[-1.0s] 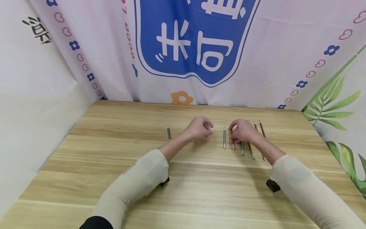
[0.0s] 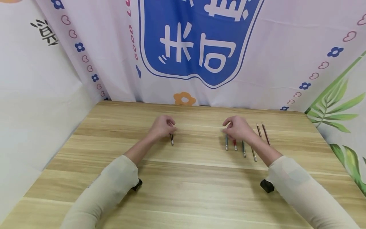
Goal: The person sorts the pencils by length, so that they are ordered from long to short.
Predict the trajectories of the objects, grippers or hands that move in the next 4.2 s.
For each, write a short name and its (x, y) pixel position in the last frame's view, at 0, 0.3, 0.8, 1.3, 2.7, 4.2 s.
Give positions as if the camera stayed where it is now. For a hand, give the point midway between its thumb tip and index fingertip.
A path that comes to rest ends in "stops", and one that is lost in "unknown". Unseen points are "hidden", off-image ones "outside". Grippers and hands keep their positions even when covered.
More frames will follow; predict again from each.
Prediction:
short black pencil: (172, 137) (172, 137) (171, 137) (169, 136) (176, 137) (193, 136)
left hand: (171, 127) (166, 129) (167, 131) (167, 131) (175, 130) (190, 129)
right hand: (218, 129) (213, 129) (208, 130) (204, 130) (191, 129) (193, 127)

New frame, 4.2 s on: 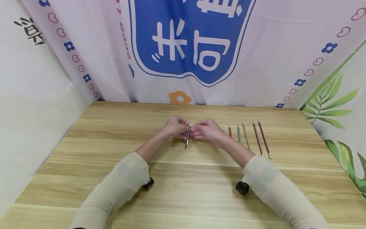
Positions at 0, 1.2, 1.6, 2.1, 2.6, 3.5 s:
short black pencil: (188, 136) (204, 137) (207, 137) (211, 137) (214, 137) (217, 138)
left hand: (186, 129) (200, 130) (204, 130) (208, 131) (211, 131) (212, 132)
right hand: (189, 127) (204, 127) (209, 127) (214, 127) (220, 126) (227, 123)

